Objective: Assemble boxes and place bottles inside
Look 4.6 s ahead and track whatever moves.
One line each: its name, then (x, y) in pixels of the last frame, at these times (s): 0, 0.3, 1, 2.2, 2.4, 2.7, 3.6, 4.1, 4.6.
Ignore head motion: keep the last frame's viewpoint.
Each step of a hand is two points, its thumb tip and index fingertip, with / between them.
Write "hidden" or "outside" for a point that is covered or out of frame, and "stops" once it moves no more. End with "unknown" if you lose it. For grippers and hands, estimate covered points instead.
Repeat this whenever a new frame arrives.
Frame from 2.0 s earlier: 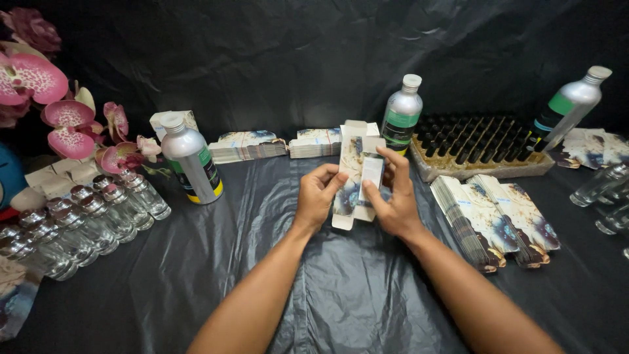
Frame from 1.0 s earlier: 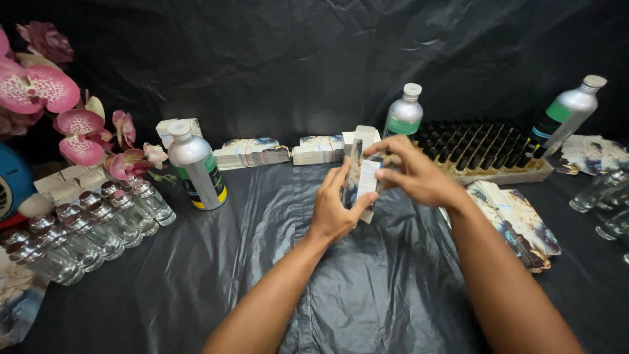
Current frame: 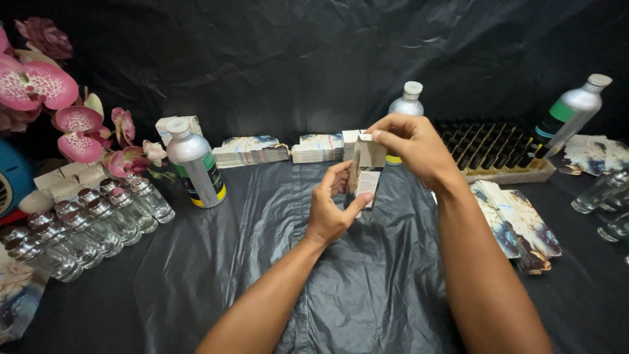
small printed cardboard perfume box: (366, 175) (367, 177) (366, 180) (368, 182) (369, 182) (369, 182) (346, 164) (369, 176) (369, 184)
left hand: (372, 195)/(353, 162) (373, 196)/(354, 162) (373, 196)/(355, 163) (375, 199)/(356, 165) (376, 199)/(357, 165) (375, 199)/(357, 166) (356, 171)/(327, 156) (364, 198)/(363, 142) (376, 202)/(368, 176)
right hand: (370, 133)/(366, 134) (364, 141)/(364, 135) (370, 139)/(364, 132) (373, 139)/(359, 132) (365, 142)/(359, 135) (373, 142)/(358, 134) (360, 179)/(357, 154) (376, 191)/(368, 148) (375, 128)/(372, 130)

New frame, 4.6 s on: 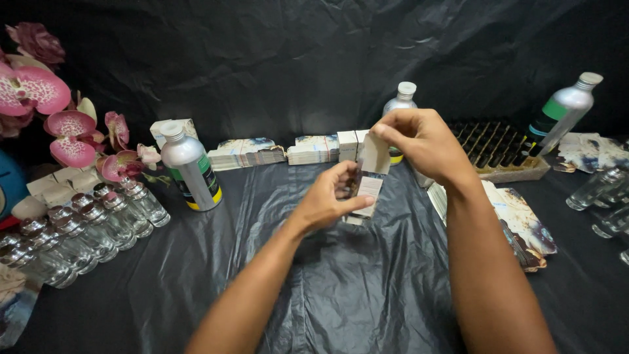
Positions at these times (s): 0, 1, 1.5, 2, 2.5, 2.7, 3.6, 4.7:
left hand: (374, 202)/(365, 176) (377, 199)/(366, 175) (379, 201)/(368, 177) (378, 200)/(367, 176) (378, 200)/(367, 176) (378, 201)/(368, 177) (368, 188)/(343, 144) (371, 190)/(361, 163)
right hand: (372, 128)/(368, 131) (364, 147)/(357, 137) (363, 146)/(359, 135) (358, 145)/(358, 136) (362, 146)/(359, 136) (366, 145)/(360, 134) (380, 143)/(380, 135) (368, 138)/(363, 128)

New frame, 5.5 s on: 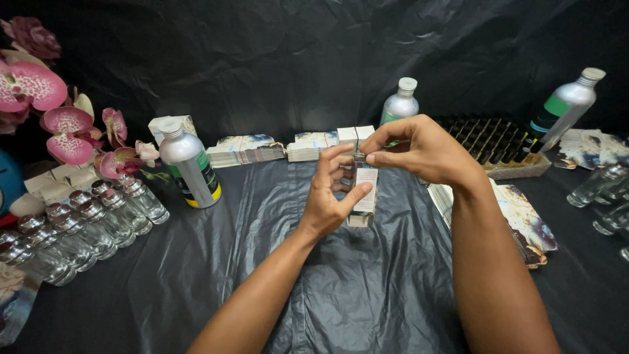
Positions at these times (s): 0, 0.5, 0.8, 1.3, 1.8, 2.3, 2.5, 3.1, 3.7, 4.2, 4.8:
small printed cardboard perfume box: (364, 190) (359, 172) (371, 167) (398, 180) (412, 184) (408, 189) (395, 187) (391, 192) (390, 193) (384, 187) (380, 182)
small glass perfume bottle with black cap: hidden hidden hidden hidden hidden (460, 165) (460, 143) (400, 164) hidden hidden hidden
left hand: (369, 184)/(349, 149) (356, 167)/(331, 154) (362, 178)/(341, 143) (404, 209)/(388, 181) (424, 209)/(404, 179) (417, 198)/(405, 170) (401, 195)/(390, 169) (401, 197)/(391, 173) (400, 196)/(392, 175) (391, 192)/(385, 167) (386, 184)/(374, 159)
right hand: (365, 161)/(362, 152) (367, 189)/(371, 157) (378, 174)/(384, 141) (397, 147)/(406, 114) (463, 163)/(460, 153) (467, 158)/(464, 152) (470, 134)/(466, 123) (401, 155)/(401, 147) (393, 177)/(395, 176) (392, 167)/(388, 168) (395, 177)/(385, 166)

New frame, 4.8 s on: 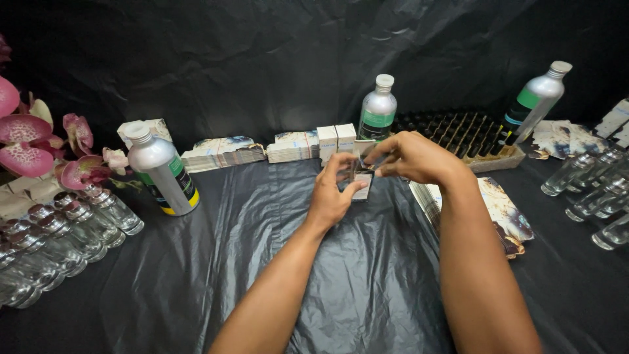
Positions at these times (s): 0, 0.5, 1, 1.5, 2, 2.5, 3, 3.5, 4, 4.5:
small printed cardboard perfume box: (361, 180) (361, 181) (360, 180) (359, 179) (355, 178) (324, 160) (299, 153) (304, 151) stops
left hand: (367, 181)/(354, 157) (364, 177)/(362, 164) (362, 175)/(353, 165) (362, 174)/(357, 165) (377, 195)/(356, 158) (320, 169)/(319, 143) (294, 154)/(294, 130) (301, 152)/(302, 129) (305, 159)/(301, 131) (307, 160)/(301, 130)
right hand: (375, 174)/(364, 164) (370, 149)/(370, 135) (369, 166)/(367, 161) (364, 170)/(368, 166) (366, 169)/(370, 172) (362, 152)/(362, 138) (346, 155)/(339, 126) (339, 155)/(335, 127) stops

